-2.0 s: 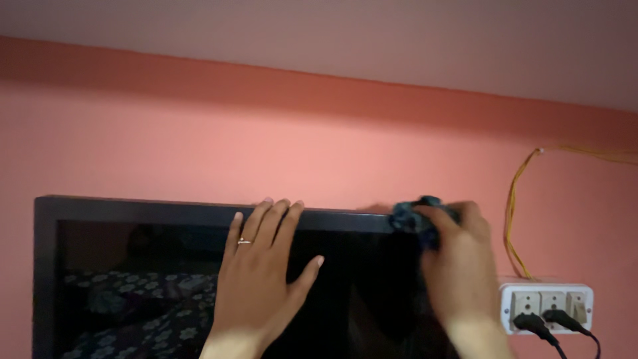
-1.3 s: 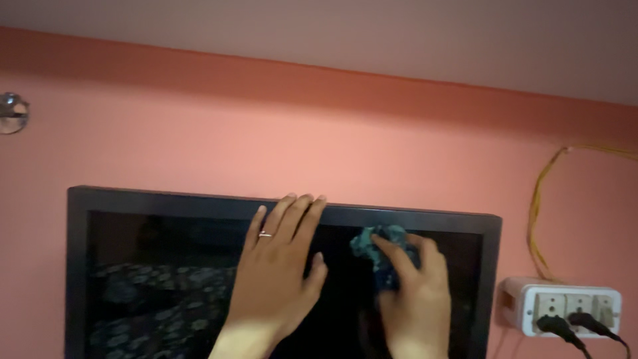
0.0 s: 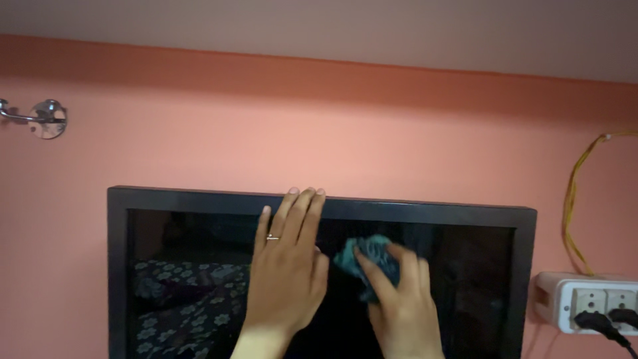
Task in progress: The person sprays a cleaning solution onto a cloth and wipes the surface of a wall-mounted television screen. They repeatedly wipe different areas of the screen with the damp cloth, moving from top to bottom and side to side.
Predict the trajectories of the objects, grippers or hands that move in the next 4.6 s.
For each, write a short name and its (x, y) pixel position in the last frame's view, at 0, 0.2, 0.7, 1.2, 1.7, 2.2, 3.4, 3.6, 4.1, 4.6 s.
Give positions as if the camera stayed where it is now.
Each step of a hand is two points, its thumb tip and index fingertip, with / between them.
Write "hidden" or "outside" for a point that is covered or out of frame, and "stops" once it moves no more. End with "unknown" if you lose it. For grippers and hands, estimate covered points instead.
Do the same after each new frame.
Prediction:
blue-green patterned cloth: (367, 262) (366, 256) (368, 262) (370, 276) (376, 293) (372, 306) (425, 276) (373, 281) (420, 262) (453, 254)
left hand: (317, 251)/(317, 193) (320, 256)/(316, 197) (320, 257)/(315, 199) (324, 289)/(316, 244) (327, 296)/(315, 250) (323, 297)/(311, 252) (322, 298)/(311, 253) (324, 297)/(313, 252) (330, 296)/(315, 250) (326, 302)/(315, 255)
right hand: (380, 305)/(354, 248) (381, 299)/(356, 244) (382, 309)/(358, 257) (385, 316)/(361, 269) (386, 330)/(365, 284) (389, 344)/(359, 294) (419, 313)/(411, 261) (393, 320)/(369, 267) (429, 304)/(411, 244) (443, 292)/(441, 234)

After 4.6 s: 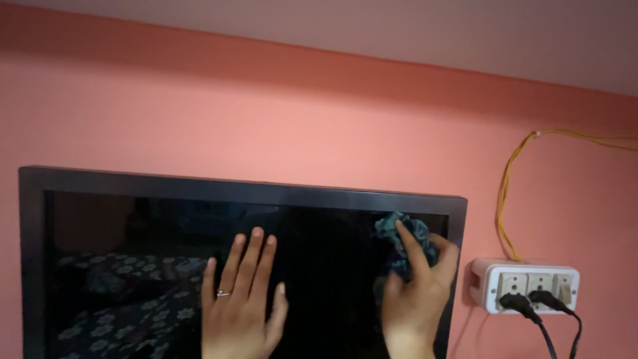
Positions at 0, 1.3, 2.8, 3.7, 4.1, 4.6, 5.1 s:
blue-green patterned cloth: (405, 240) (422, 238) (348, 268) (306, 260) (299, 275) (301, 284) (298, 276)
left hand: (278, 288)/(269, 241) (303, 281)/(301, 233) (276, 306)/(260, 256) (270, 317)/(255, 267) stops
right hand: (394, 277)/(395, 221) (412, 272)/(419, 219) (360, 309)/(336, 258) (323, 299)/(295, 255) (312, 309)/(287, 265) (319, 315)/(292, 281) (317, 310)/(290, 271)

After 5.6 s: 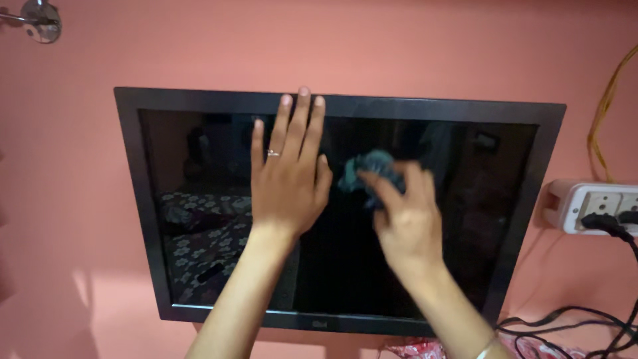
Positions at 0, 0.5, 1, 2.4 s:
blue-green patterned cloth: (372, 176) (371, 155) (366, 167) (348, 139)
left hand: (322, 159)/(316, 102) (305, 139)/(312, 93) (302, 138)/(314, 90) (299, 143)/(315, 86)
right hand: (387, 211)/(364, 173) (388, 198)/(361, 156) (382, 208)/(354, 169) (362, 185)/(337, 129)

